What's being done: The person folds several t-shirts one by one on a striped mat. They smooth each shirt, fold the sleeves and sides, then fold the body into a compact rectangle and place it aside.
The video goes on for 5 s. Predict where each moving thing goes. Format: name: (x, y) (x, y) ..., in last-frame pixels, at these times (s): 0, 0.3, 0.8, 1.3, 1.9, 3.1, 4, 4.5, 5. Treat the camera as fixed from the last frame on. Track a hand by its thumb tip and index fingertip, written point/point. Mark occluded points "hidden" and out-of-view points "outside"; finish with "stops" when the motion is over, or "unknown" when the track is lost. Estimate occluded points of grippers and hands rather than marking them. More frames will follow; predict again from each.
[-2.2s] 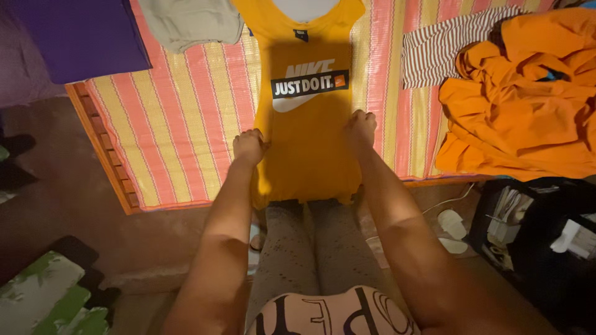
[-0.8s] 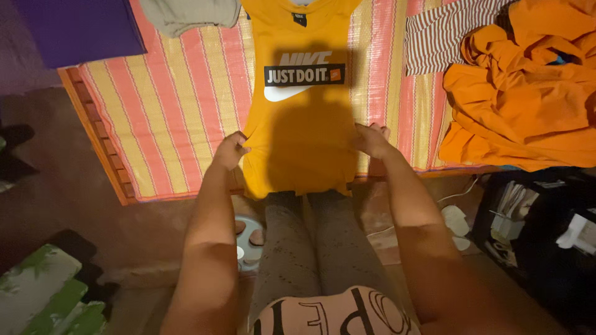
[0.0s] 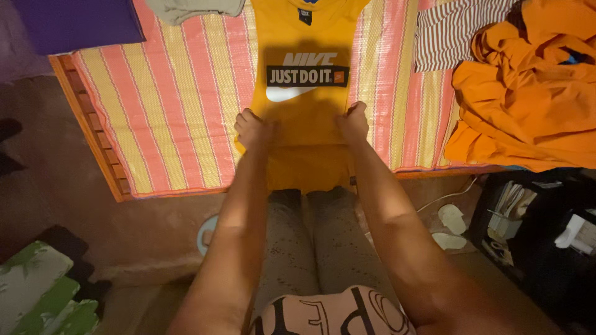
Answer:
yellow Nike shirt: (304, 93) (308, 94) (305, 96) (299, 99) (311, 157) (277, 290) outside outside outside
left hand: (269, 122)/(250, 115) (274, 120)/(272, 116) (262, 121)/(256, 118) (266, 121)/(257, 117) (256, 160)/(255, 136) outside outside outside outside
right hand: (338, 117)/(352, 109) (339, 113)/(340, 109) (343, 110)/(346, 111) (334, 120)/(341, 109) (365, 143)/(348, 124) (320, 205)/(310, 185) (333, 296)/(307, 282) (278, 302)/(253, 277) (404, 286)/(382, 255)

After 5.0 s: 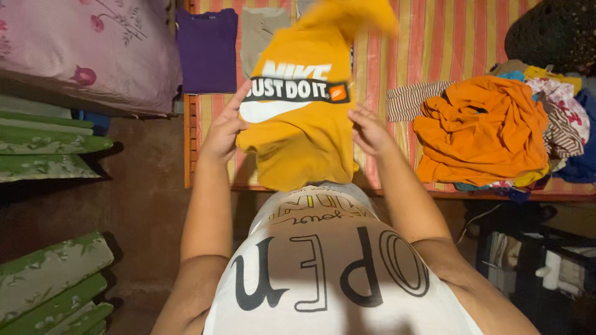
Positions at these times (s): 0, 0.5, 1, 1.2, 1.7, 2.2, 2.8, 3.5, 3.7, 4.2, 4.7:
yellow Nike shirt: (303, 102) (310, 146) (318, 118) (318, 114) (316, 124) (314, 75) (314, 126) (314, 124) (313, 128) (311, 124) (312, 118)
left hand: (249, 126)/(253, 82) (271, 139)/(272, 124) (266, 144)/(273, 105) (268, 140)/(271, 102) (275, 130)/(282, 99) (275, 118)/(283, 108) (294, 150)/(293, 149) (297, 159)/(299, 143) (296, 163)/(294, 161) (286, 125)/(281, 113) (292, 120)/(279, 107)
right hand: (350, 111)/(342, 103) (356, 124)/(351, 124) (371, 112)/(367, 94) (373, 106)/(370, 93) (358, 116)/(351, 101) (360, 121)/(357, 119) (336, 152)/(345, 148) (341, 157)/(346, 145) (343, 160)/(345, 151) (338, 121)/(340, 108) (350, 115)/(360, 108)

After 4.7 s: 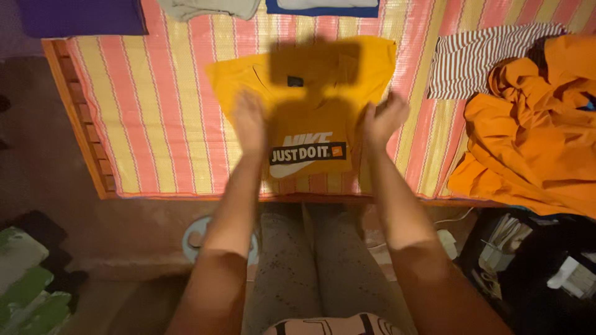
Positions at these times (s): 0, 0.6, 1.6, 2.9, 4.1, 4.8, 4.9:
yellow Nike shirt: (305, 107) (281, 101) (215, 97) (302, 126) outside outside outside
left hand: (270, 109)/(245, 85) (346, 164)/(346, 153) (281, 166)/(266, 150) (277, 168)/(254, 149) outside outside outside
right hand: (371, 101)/(391, 90) (344, 85)/(358, 64) (255, 102)/(253, 84) (364, 158)/(378, 143) outside outside outside

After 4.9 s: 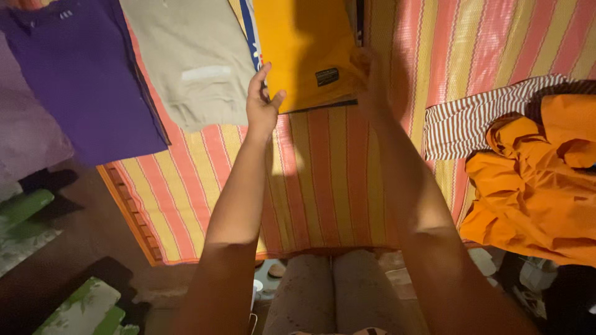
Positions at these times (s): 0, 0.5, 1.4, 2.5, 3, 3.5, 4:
yellow Nike shirt: (305, 51) (314, 45) (319, 126) stops
orange Pink Panther shirt: (535, 184) (535, 184) (541, 171) (432, 243) (369, 334) outside outside
left hand: (283, 91)/(268, 64) (287, 98)/(303, 68) (364, 300)/(376, 274) outside outside outside outside
right hand: (345, 63)/(361, 36) (324, 88)/(331, 55) (457, 223)/(476, 210) outside outside outside outside

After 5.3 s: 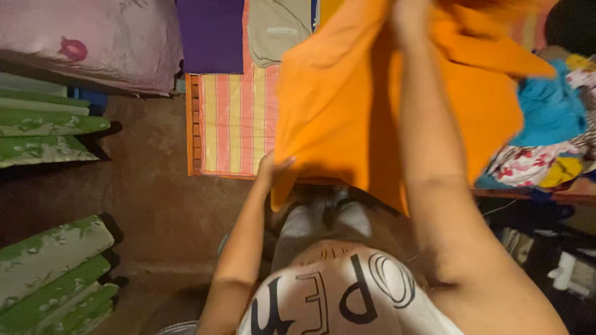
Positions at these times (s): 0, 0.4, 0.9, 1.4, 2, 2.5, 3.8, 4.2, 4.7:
orange Pink Panther shirt: (382, 102) (328, 101) (319, 111) (321, 110) (340, 109) (354, 140) (333, 163) (335, 147) (345, 138)
left hand: (292, 160)/(288, 149) (282, 162)/(267, 147) (276, 162)/(259, 164) (230, 152)/(235, 146) (196, 140)/(190, 139) (171, 133)/(161, 133) (323, 168)/(319, 157) (283, 150)/(279, 141) (167, 145)/(168, 136)
right hand: outside (322, 144)/(324, 134) (363, 167)/(366, 158) (393, 162)/(398, 153) (486, 113)/(502, 102) (556, 85)/(554, 86) (331, 166)/(337, 153) (372, 141)/(374, 133) (523, 127)/(533, 109)

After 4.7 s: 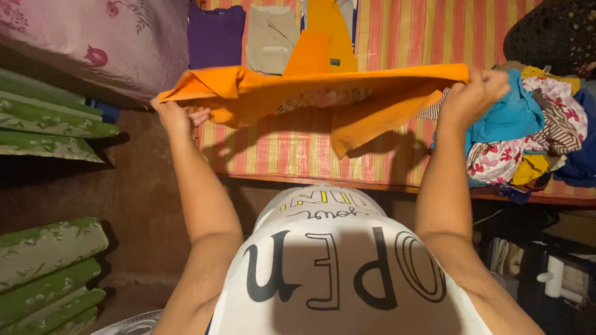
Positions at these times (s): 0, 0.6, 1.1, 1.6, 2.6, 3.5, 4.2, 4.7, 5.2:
orange Pink Panther shirt: (321, 93) (304, 135) (318, 117) (316, 112) (315, 118) (313, 109) (303, 43) (315, 96) (320, 120)
left hand: (172, 99)/(174, 94) (197, 111)/(212, 94) (191, 67)/(205, 51) (265, 59)/(267, 61) (242, 113)/(232, 111) (226, 97)/(226, 96) (144, 16)/(142, 10) (219, 134)/(218, 127) (232, 158)/(227, 156)
right hand: (465, 83)/(469, 65) (535, 133)/(516, 132) (502, 91)/(497, 97) (371, 92)/(382, 82) (385, 124)/(401, 120) (403, 106)/(412, 101) (475, 51)/(474, 43) (426, 139)/(422, 134) (407, 155)/(405, 150)

